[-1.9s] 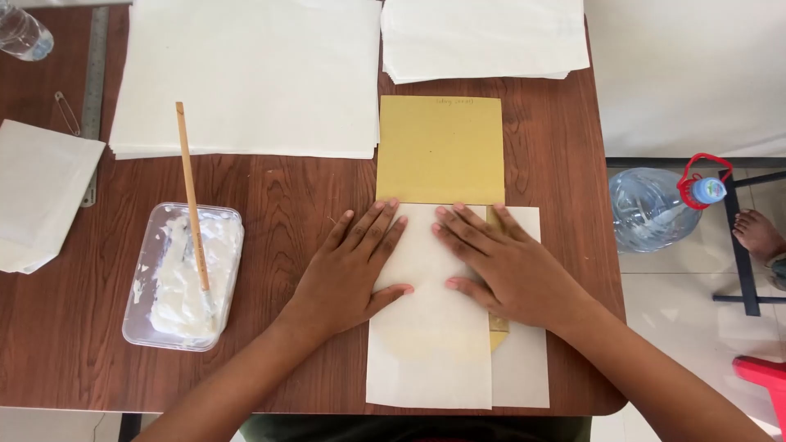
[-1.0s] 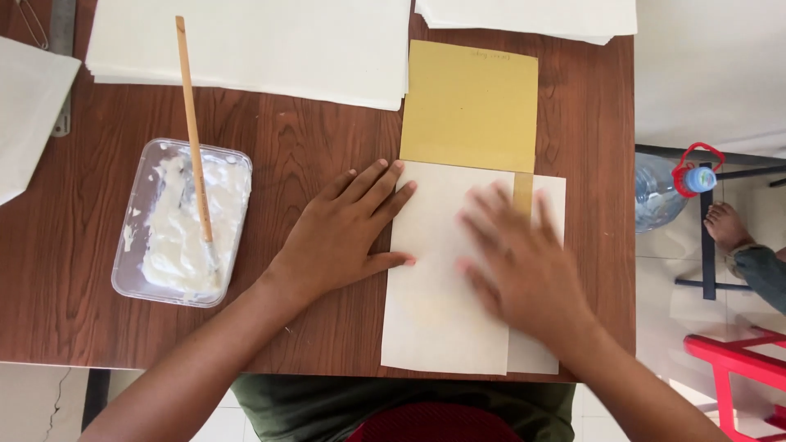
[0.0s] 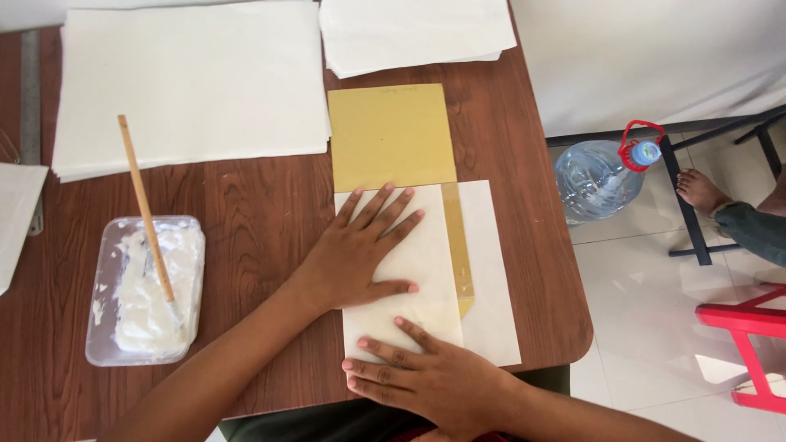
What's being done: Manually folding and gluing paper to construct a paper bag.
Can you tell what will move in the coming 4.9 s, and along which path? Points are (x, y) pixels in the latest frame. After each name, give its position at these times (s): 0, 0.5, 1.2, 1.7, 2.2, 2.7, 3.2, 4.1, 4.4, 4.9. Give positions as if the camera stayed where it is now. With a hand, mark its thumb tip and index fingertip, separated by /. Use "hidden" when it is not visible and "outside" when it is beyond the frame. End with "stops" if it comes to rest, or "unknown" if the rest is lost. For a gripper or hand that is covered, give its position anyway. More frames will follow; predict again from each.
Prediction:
folded white paper sheet: (427, 280) (425, 280) (409, 284) (405, 285) stops
left hand: (417, 287)/(422, 211) (419, 280)/(412, 201) (423, 303)/(411, 203) (421, 304)/(412, 205) (419, 332)/(416, 207) (417, 332)/(414, 207) (449, 265)/(446, 188) (434, 225)/(448, 185) stops
right hand: outside/(352, 381) (527, 340)/(550, 301) (452, 362)/(531, 305) (472, 345)/(455, 303) (460, 369)/(448, 319) (469, 369)/(453, 354) (467, 368)/(453, 355) (465, 312)/(451, 235) (457, 386)/(431, 268) outside/(431, 336)

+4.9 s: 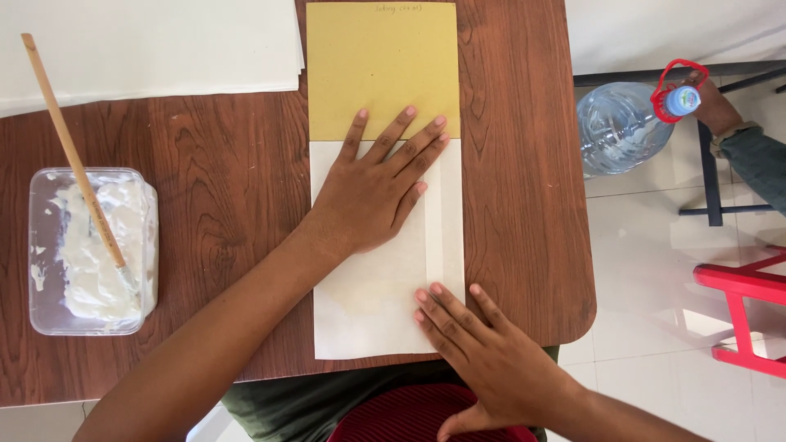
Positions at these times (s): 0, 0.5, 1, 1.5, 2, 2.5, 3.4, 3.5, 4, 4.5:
left hand: (424, 182)/(447, 136) (444, 217)/(446, 137) (426, 184)/(450, 138) (422, 183)/(447, 137) (422, 183)/(447, 139) (424, 182)/(442, 132) (416, 178)/(440, 132) (414, 178)/(437, 136) (388, 374)/(396, 295) (386, 248)/(395, 212)
right hand: outside/(416, 311) (435, 427)/(419, 364) (444, 258)/(429, 180) (439, 400)/(419, 266) outside/(422, 356) (447, 232)/(435, 156) (418, 433)/(422, 353) (418, 420)/(422, 351) (422, 396)/(429, 359) (422, 375)/(425, 361)

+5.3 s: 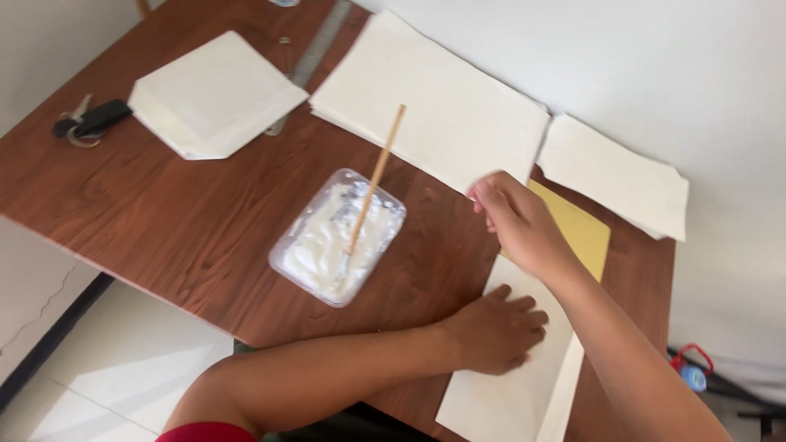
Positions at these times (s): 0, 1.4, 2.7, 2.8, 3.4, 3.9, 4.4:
wooden glue brush: (373, 187) (453, 147) (466, 173) (467, 184) (492, 191) (696, 298) (618, 349)
left hand: (528, 357)/(529, 336) (535, 359)/(521, 346) (532, 360)/(524, 337) (532, 359)/(529, 336) (527, 364)/(548, 322) (522, 357)/(534, 308) (525, 359)/(538, 309)
right hand: (484, 183)/(470, 207) (454, 119)/(456, 145) (474, 150)/(471, 172) (470, 168)/(469, 184) (495, 179)/(500, 197) (747, 319)/(714, 305) (651, 381)/(641, 375)

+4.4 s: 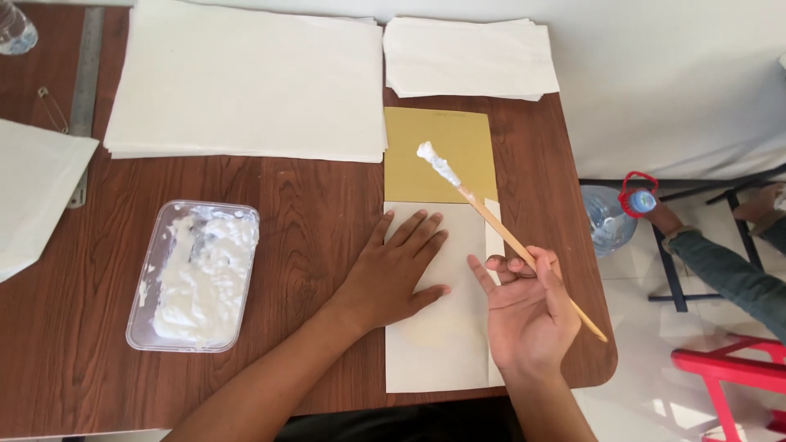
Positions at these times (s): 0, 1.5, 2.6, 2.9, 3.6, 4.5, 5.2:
wooden glue brush: (512, 242) (584, 304) (589, 305) (594, 317) (606, 322) (612, 288) (605, 292)
left hand: (448, 289)/(442, 234) (447, 289)/(444, 234) (471, 303)/(467, 240) (469, 306)/(466, 241) (468, 306)/(466, 239) (469, 307)/(456, 236) (468, 307)/(455, 237)
right hand: (544, 261)/(533, 259) (559, 283)/(560, 277) (558, 280)/(559, 276) (559, 290)/(558, 286) (562, 289)/(561, 289) (566, 253)/(562, 256) (554, 258)/(555, 268)

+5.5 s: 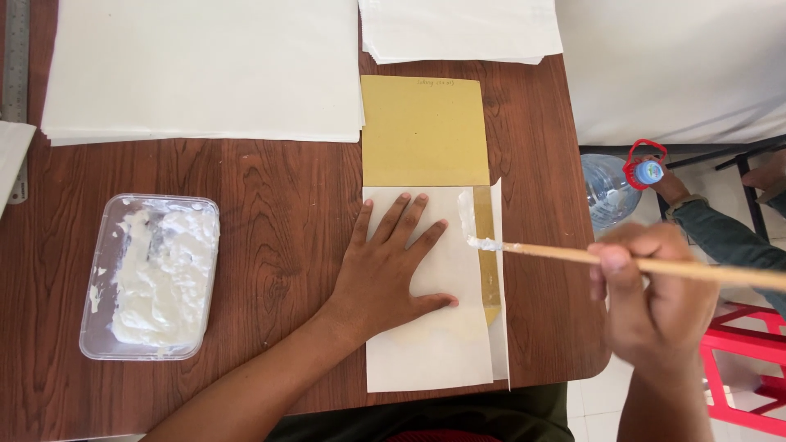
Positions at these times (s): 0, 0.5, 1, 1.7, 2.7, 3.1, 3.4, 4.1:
wooden glue brush: (632, 263) (589, 150) (609, 298) (652, 277) (637, 258) (607, 363) (644, 358) (233, 234)
left hand: (455, 300)/(441, 223) (456, 301)/(441, 221) (456, 302)/(440, 220) (459, 309)/(438, 217) (458, 325)/(436, 212) stops
right hand: (613, 249)/(611, 264) (529, 173)/(547, 190) (546, 271)/(547, 266) (580, 245)/(577, 270) (555, 242)/(558, 247) (574, 350)/(570, 345) (561, 333)/(555, 334) (186, 251)/(194, 229)

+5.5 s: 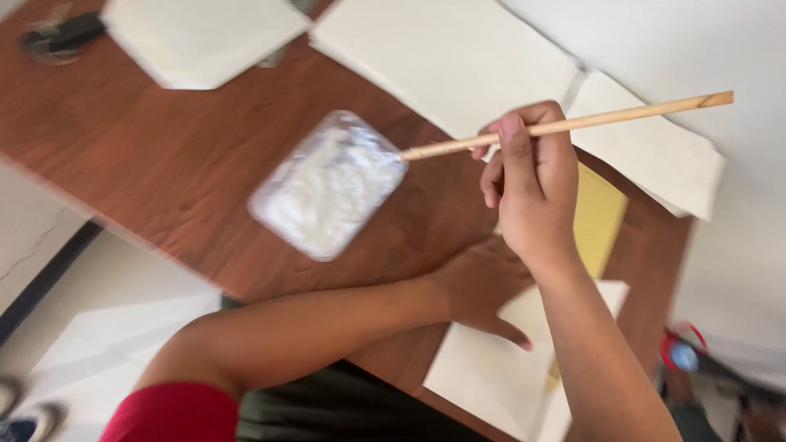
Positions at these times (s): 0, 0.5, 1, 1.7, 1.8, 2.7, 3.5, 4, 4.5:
wooden glue brush: (555, 126) (718, 362) outside outside outside outside outside outside outside
left hand: (540, 351)/(539, 281) (511, 374)/(538, 261) (511, 377)/(544, 261) (507, 378)/(548, 261) (503, 382)/(547, 260) (512, 360)/(546, 261) (508, 368)/(548, 261) stops
right hand: (519, 118)/(501, 134) (734, 381)/(715, 358) outside outside/(610, 434) outside outside outside outside outside

